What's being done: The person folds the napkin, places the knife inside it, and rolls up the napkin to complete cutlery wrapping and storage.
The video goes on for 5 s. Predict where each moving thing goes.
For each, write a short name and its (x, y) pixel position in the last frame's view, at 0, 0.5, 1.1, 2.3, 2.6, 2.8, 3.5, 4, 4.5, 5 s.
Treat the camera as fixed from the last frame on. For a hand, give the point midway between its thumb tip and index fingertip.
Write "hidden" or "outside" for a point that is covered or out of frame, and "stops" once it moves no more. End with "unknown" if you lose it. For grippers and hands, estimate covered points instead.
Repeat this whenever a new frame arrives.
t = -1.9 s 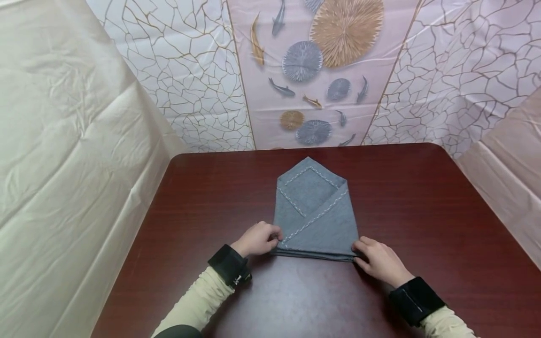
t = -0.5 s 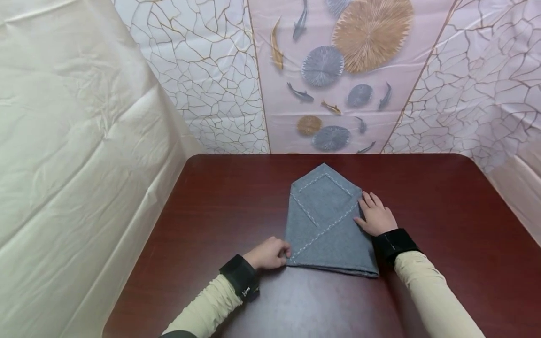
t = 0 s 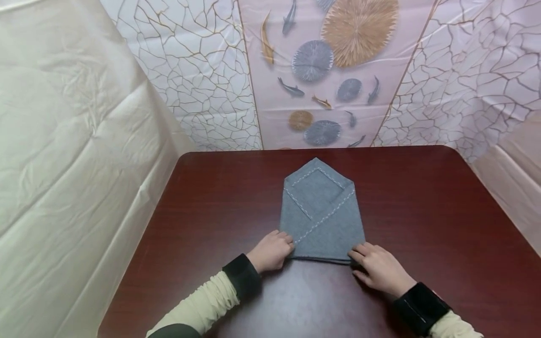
grey cloth napkin: (321, 216) (321, 216) (321, 211) (319, 209) (318, 209) (319, 209) (320, 206) stops
left hand: (291, 251) (299, 251) (295, 236) (293, 244) (293, 242) (296, 241) (294, 235) (292, 225) (290, 221) (290, 219)
right hand: (353, 260) (356, 256) (355, 242) (356, 240) (359, 247) (357, 246) (358, 236) (358, 229) stops

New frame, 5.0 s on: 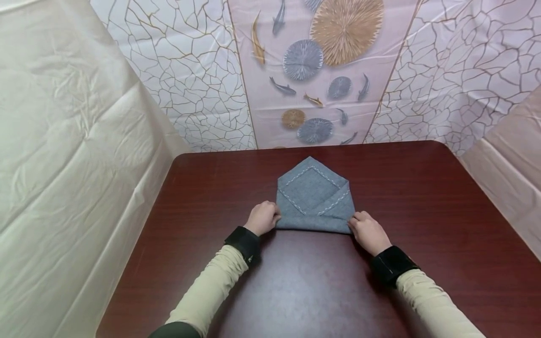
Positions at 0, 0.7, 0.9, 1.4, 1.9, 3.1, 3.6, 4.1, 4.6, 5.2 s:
left hand: (285, 217) (284, 223) (284, 221) (278, 227) (281, 225) (278, 222) stops
right hand: (353, 223) (356, 225) (355, 225) (357, 229) (359, 233) (358, 227) stops

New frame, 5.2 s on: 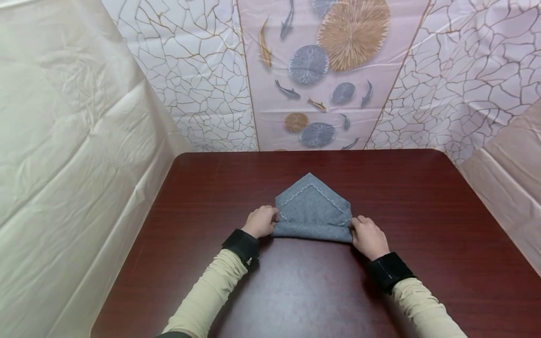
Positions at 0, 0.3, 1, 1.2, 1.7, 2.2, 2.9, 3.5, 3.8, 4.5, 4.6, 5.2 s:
grey cloth napkin: (312, 214) (312, 215) (311, 214) (311, 214) (310, 216) (310, 223) (311, 223) (311, 221) (312, 220) (312, 220) (312, 220) (311, 227)
left hand: (280, 222) (277, 225) (277, 229) (278, 230) (280, 232) (280, 234) (278, 223) (278, 225) (285, 228) (281, 225) (281, 225) (281, 232)
right hand: (356, 229) (355, 231) (352, 235) (352, 235) (354, 238) (353, 240) (357, 228) (352, 228) (349, 236) (351, 235) (352, 236) (352, 242)

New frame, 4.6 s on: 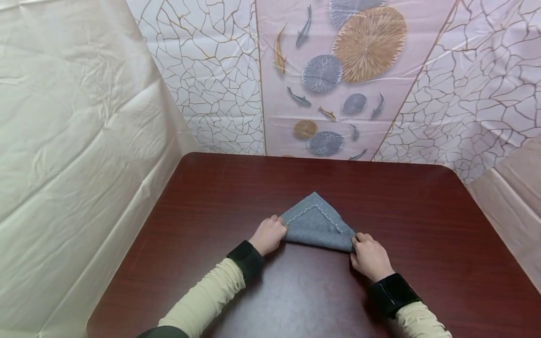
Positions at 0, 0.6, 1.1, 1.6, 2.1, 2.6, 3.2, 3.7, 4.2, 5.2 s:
grey cloth napkin: (317, 227) (315, 235) (312, 242) (310, 240) (309, 238) (311, 238) (311, 238) (310, 245) (309, 241) (306, 234)
left hand: (285, 231) (284, 237) (281, 240) (281, 231) (282, 228) (284, 236) (282, 237) (283, 242) (282, 229) (299, 229)
right hand: (356, 246) (356, 253) (357, 254) (354, 242) (351, 239) (350, 245) (349, 248) (349, 253) (349, 234) (321, 233)

